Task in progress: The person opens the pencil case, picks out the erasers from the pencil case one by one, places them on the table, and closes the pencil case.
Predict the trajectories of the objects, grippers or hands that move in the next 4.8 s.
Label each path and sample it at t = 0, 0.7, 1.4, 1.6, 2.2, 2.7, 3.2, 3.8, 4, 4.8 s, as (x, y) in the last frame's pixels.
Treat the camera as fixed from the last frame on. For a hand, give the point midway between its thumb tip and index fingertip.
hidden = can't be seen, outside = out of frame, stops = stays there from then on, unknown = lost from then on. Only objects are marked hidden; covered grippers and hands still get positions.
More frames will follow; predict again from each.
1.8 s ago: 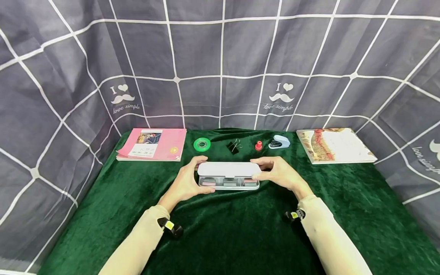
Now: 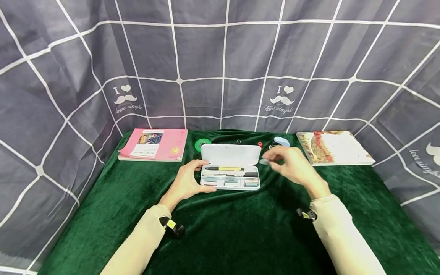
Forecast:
pale gray eraser: (264, 162) (301, 174) (301, 178) stops
black eraser: (251, 175) (251, 175) (251, 175) (251, 175) (251, 175) (250, 173) (291, 167) (309, 194) stops
right hand: (269, 161) (305, 175) (304, 179) (294, 169) (252, 171) (254, 171) (291, 168) (309, 194) (308, 197) (275, 173)

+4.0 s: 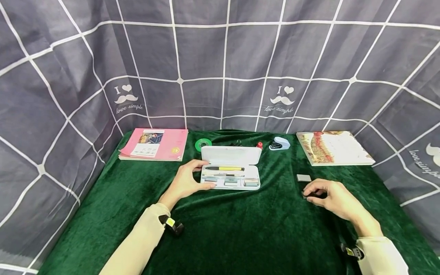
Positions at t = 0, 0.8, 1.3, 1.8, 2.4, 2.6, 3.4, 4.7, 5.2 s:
peach eraser: (251, 180) (251, 180) (250, 181) (250, 181) (273, 164) (273, 168) (273, 175) hidden hidden
blue rounded eraser: (251, 184) (251, 184) (251, 184) (251, 184) (251, 184) (251, 184) (251, 184) (249, 183) (265, 174)
right hand: (308, 197) (275, 173) (248, 180) (249, 182) (273, 165) (275, 168) (273, 175) (251, 183) (268, 173)

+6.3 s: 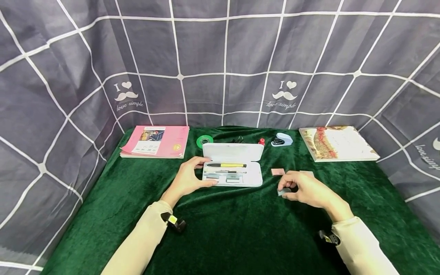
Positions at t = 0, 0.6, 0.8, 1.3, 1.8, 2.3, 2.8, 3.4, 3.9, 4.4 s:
light blue rectangular eraser: (233, 180) (233, 180) (232, 180) (232, 178) (260, 169) (309, 193) (321, 215) stops
right hand: (283, 193) (240, 170) (232, 174) (232, 175) (263, 168) (312, 193) (320, 216) (318, 213) (268, 175) (232, 183)

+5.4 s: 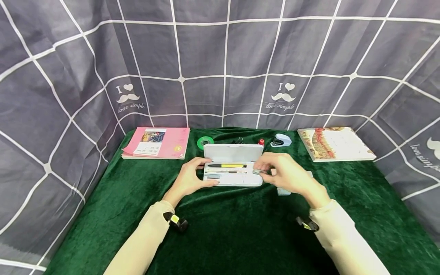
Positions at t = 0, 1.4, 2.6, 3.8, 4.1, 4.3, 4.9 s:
gray rectangular eraser: (257, 171) (328, 236) hidden hidden hidden (328, 237) (328, 237)
blue rounded eraser: (213, 176) (213, 176) (213, 176) (238, 169) (273, 178) (288, 192) (292, 211)
right hand: (260, 173) (326, 238) (222, 167) (242, 168) (277, 176) (291, 190) (291, 211)

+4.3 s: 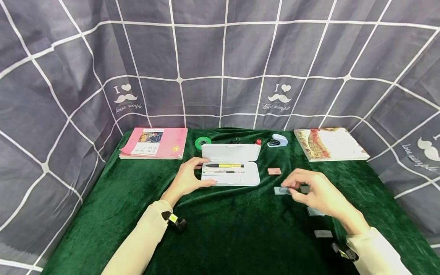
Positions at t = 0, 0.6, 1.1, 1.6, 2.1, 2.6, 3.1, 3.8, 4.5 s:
blue rounded eraser: (285, 190) (289, 209) stops
pink rectangular eraser: hidden hidden hidden hidden (211, 180) (217, 172) (257, 171) (294, 213) (296, 231)
right hand: (288, 188) (288, 209) (284, 207) (235, 170) (210, 180) (219, 174) (259, 172) (296, 216) (294, 234)

